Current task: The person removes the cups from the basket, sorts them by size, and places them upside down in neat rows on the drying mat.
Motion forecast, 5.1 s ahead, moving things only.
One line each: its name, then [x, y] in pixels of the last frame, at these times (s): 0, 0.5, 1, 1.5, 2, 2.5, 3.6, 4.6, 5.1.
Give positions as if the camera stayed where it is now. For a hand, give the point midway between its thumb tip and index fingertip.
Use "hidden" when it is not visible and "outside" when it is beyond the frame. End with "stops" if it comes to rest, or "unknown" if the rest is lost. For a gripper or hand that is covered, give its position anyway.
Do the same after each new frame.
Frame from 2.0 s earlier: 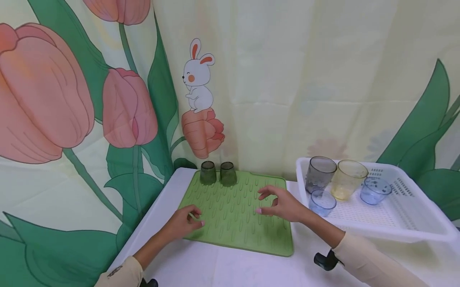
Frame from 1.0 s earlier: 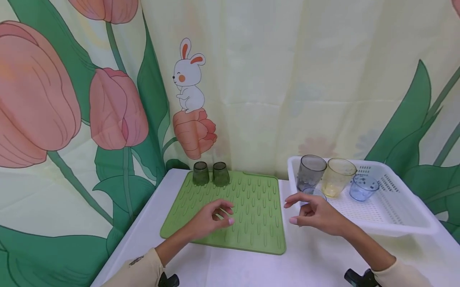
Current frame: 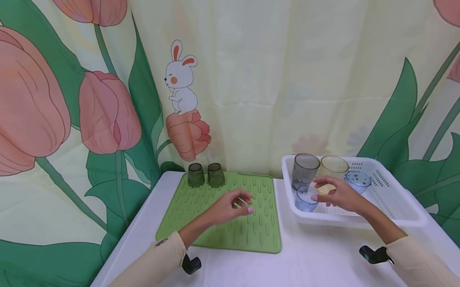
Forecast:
small clear blue cup: [307, 199] [307, 199] [309, 198] [317, 190] [311, 200] [291, 218] [280, 225] [281, 223] [279, 220]
left hand: [255, 205] [259, 206] [262, 207] [264, 205] [271, 201] [282, 213] [279, 221] [279, 217] [275, 215]
right hand: [316, 190] [312, 199] [313, 198] [323, 186] [316, 197] [295, 216] [286, 224] [273, 238] [279, 234]

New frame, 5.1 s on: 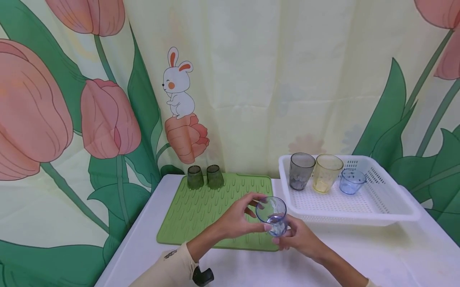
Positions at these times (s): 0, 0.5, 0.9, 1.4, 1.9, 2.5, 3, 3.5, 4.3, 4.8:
small clear blue cup: [273, 216] [274, 216] [274, 217] [272, 217] [266, 217] [258, 212] [253, 201] [249, 190] [239, 177] [234, 176]
left hand: [271, 212] [267, 213] [266, 215] [264, 220] [260, 219] [249, 216] [231, 227] [209, 231] [188, 229] [180, 231]
right hand: [276, 231] [284, 225] [286, 223] [285, 219] [280, 216] [272, 209] [265, 198] [257, 185] [242, 172] [237, 172]

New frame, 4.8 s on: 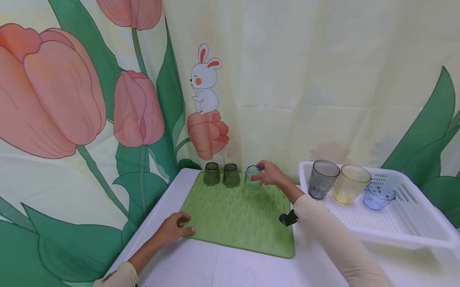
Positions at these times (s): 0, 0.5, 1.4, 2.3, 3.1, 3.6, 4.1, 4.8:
left hand: [194, 225] [192, 225] [191, 226] [191, 226] [191, 227] [194, 225] [210, 221] [227, 222]
right hand: [255, 173] [257, 171] [255, 172] [257, 173] [258, 172] [262, 180] [267, 195] [294, 213]

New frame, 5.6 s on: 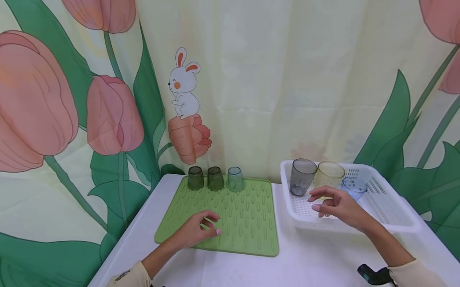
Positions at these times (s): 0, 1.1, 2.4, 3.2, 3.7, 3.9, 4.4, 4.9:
left hand: [222, 226] [223, 227] [223, 228] [226, 226] [232, 224] [236, 222] [243, 221] [253, 218]
right hand: [316, 202] [359, 179] [362, 186] [356, 190] [356, 190] [356, 190] [359, 191] [353, 190]

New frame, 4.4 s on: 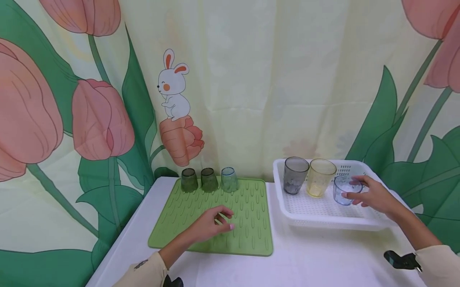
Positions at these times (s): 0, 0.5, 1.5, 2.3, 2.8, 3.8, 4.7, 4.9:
small clear blue cup: [346, 191] [338, 190] [284, 222] [274, 233] [271, 236] [267, 231] [266, 228] [265, 228]
left hand: [236, 222] [246, 219] [266, 224] [274, 234] [272, 234] [267, 227] [257, 228] [255, 228]
right hand: [351, 187] [344, 187] [288, 223] [278, 234] [277, 236] [268, 243] [273, 234] [274, 232]

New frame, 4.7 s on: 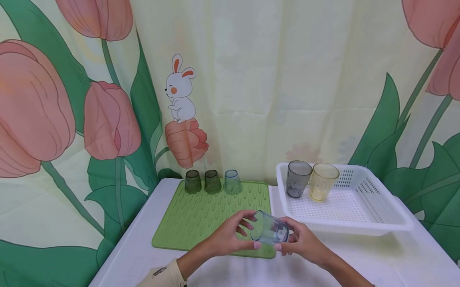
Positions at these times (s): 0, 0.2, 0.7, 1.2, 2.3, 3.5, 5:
small clear blue cup: [270, 228] [269, 228] [266, 228] [260, 219] [247, 199] [251, 187] [253, 182]
left hand: [261, 228] [259, 229] [256, 230] [247, 229] [211, 232] [181, 232] [176, 236]
right hand: [277, 235] [277, 233] [275, 231] [268, 222] [253, 198] [255, 183] [257, 178]

